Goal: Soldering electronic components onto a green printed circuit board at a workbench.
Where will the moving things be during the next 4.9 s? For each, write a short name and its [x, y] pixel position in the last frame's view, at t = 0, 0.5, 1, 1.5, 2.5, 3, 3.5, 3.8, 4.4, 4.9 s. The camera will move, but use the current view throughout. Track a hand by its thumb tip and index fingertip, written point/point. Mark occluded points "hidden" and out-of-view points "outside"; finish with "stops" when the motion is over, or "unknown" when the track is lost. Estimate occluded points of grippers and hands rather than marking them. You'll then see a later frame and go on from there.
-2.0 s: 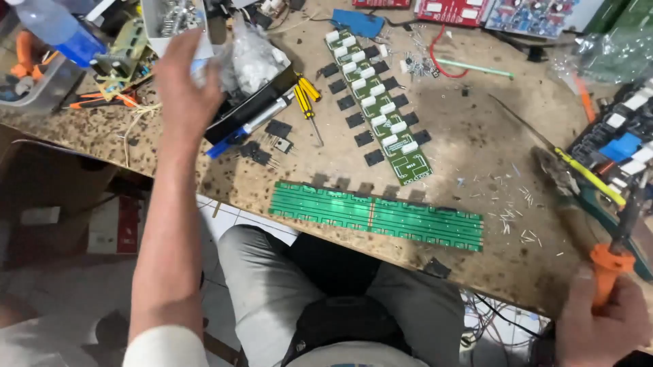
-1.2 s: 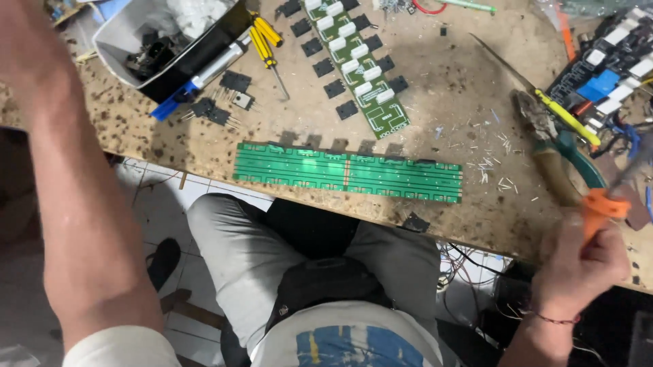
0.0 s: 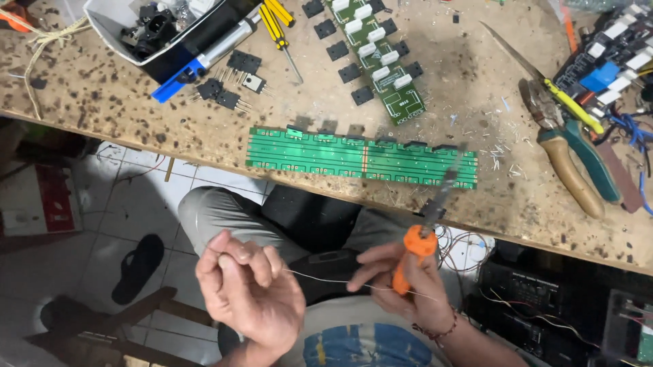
orange-handled soldering iron: [421, 239] [424, 242] [385, 236] [405, 222] [467, 192] [462, 190] [463, 201] [461, 191] stops
thin solder wire: [289, 271] [274, 265] [254, 250] [323, 240] [322, 177] stops
left hand: [222, 263]/[219, 239] [227, 253]/[219, 233] [203, 241]/[190, 225] [260, 256]/[230, 248] [318, 182]/[322, 173] [317, 181]/[320, 172] stops
right hand: [405, 257]/[362, 256] [377, 256]/[365, 245] [355, 255]/[355, 263] [367, 239]/[368, 252] [483, 206]/[482, 182] [480, 204]/[483, 181] [487, 222]/[474, 182] [480, 202]/[485, 184] [483, 201]/[482, 186] [480, 196]/[479, 184]

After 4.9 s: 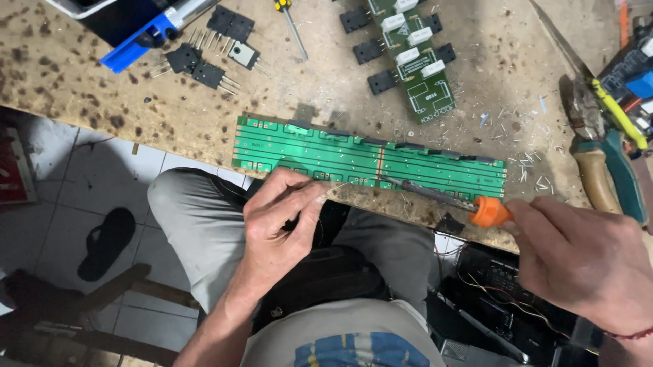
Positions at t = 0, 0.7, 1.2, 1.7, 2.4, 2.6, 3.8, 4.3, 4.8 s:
thin solder wire: [329, 191] [329, 191] [329, 190] [331, 193] [336, 194] [337, 192] [344, 191] [348, 190] [354, 190]
left hand: [322, 193]/[328, 183] [322, 194]/[329, 183] [322, 192]/[329, 183] [324, 193]/[333, 187] [329, 193]/[338, 186] [331, 194]/[338, 185] [335, 194]/[342, 186] [338, 193]/[346, 188] [342, 193]/[350, 190]
right hand: [511, 222]/[510, 207] [502, 228]/[512, 213] [506, 234]/[511, 216] [510, 237]/[512, 220] [509, 242]/[513, 221] [510, 243]/[514, 222] [508, 239]/[514, 220] [515, 241]/[518, 213] [513, 239]/[518, 215]

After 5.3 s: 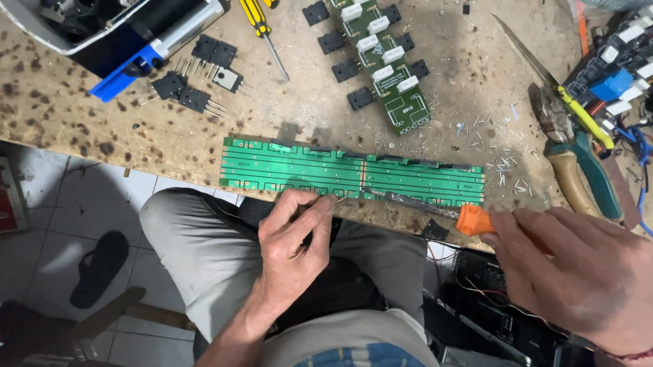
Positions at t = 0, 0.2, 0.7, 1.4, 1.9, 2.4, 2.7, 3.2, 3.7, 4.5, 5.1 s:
thin solder wire: [337, 202] [337, 201] [340, 201] [340, 200] [345, 200] [345, 200] [345, 199] [347, 199] [348, 199] stops
left hand: [326, 204]/[334, 199] [325, 204]/[335, 199] [329, 205]/[338, 200] [327, 205]/[337, 200] [328, 205]/[342, 199] [333, 205]/[342, 199] [335, 204]/[344, 199] [336, 204]/[345, 199] stops

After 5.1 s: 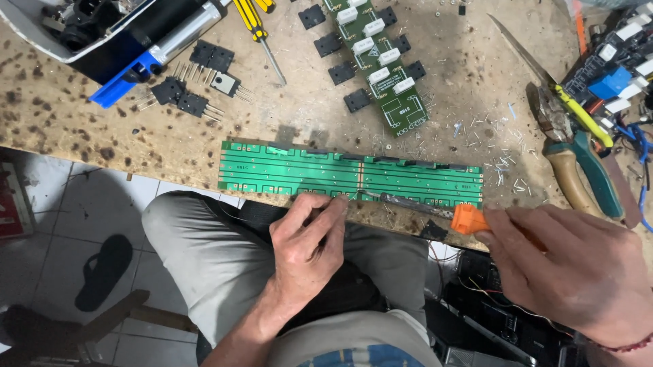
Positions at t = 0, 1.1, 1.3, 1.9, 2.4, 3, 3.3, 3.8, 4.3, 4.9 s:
left hand: [337, 206]/[346, 201] [344, 203]/[348, 201] [343, 204]/[346, 202] [326, 210]/[340, 203] stops

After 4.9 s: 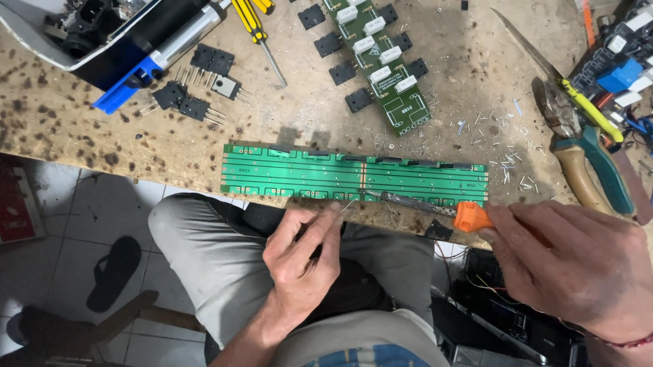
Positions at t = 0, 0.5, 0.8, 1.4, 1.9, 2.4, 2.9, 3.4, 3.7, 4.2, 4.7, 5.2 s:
orange-handled soldering iron: [466, 216] [466, 217] [472, 217] [470, 217] [472, 217] [472, 217] [470, 216] [481, 217] [479, 218] [468, 217] stops
thin solder wire: [342, 210] [330, 215] [326, 216] [323, 216] [323, 215] [322, 216] [319, 215] [320, 215] [321, 215] [324, 217] stops
left hand: [331, 215]/[336, 207] [329, 213]/[319, 203] [326, 215]/[315, 204] [322, 214]/[312, 205] [322, 215]/[310, 205] [321, 215]/[310, 205] [319, 215]/[307, 207] [318, 215]/[306, 205] [320, 215]/[308, 206] [323, 215]/[312, 208] stops
right hand: [489, 232]/[490, 212] [489, 234]/[490, 214] [492, 235]/[496, 215] [490, 235]/[492, 215] [492, 239]/[494, 214] [493, 241]/[496, 214] [490, 235]/[495, 215] [503, 234]/[507, 216] [497, 236]/[502, 214] [490, 236]/[493, 214] [491, 236]/[498, 218] [490, 239]/[493, 216]

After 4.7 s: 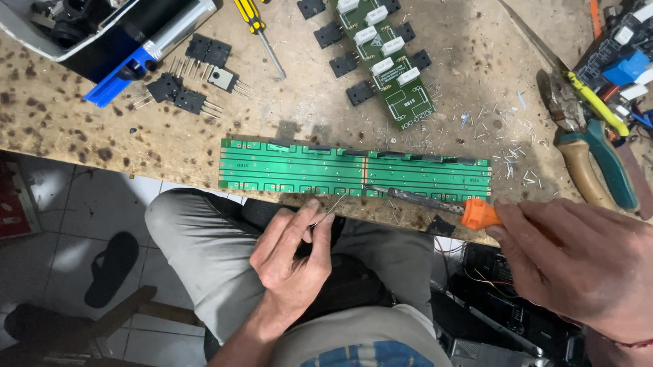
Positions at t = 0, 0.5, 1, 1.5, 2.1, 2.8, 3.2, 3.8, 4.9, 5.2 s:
thin solder wire: [328, 213] [327, 213] [327, 214] [327, 213] [328, 213] [330, 211] [330, 211] [327, 213] [308, 233] [309, 234]
left hand: [326, 211]/[316, 204] [325, 211]/[317, 204] [324, 211]/[316, 204] [324, 211]/[316, 204] [324, 211]/[317, 205] [326, 210]/[318, 204] [325, 209]/[317, 205] [322, 213]/[317, 206] [306, 233]/[304, 235] [306, 234]/[305, 236]

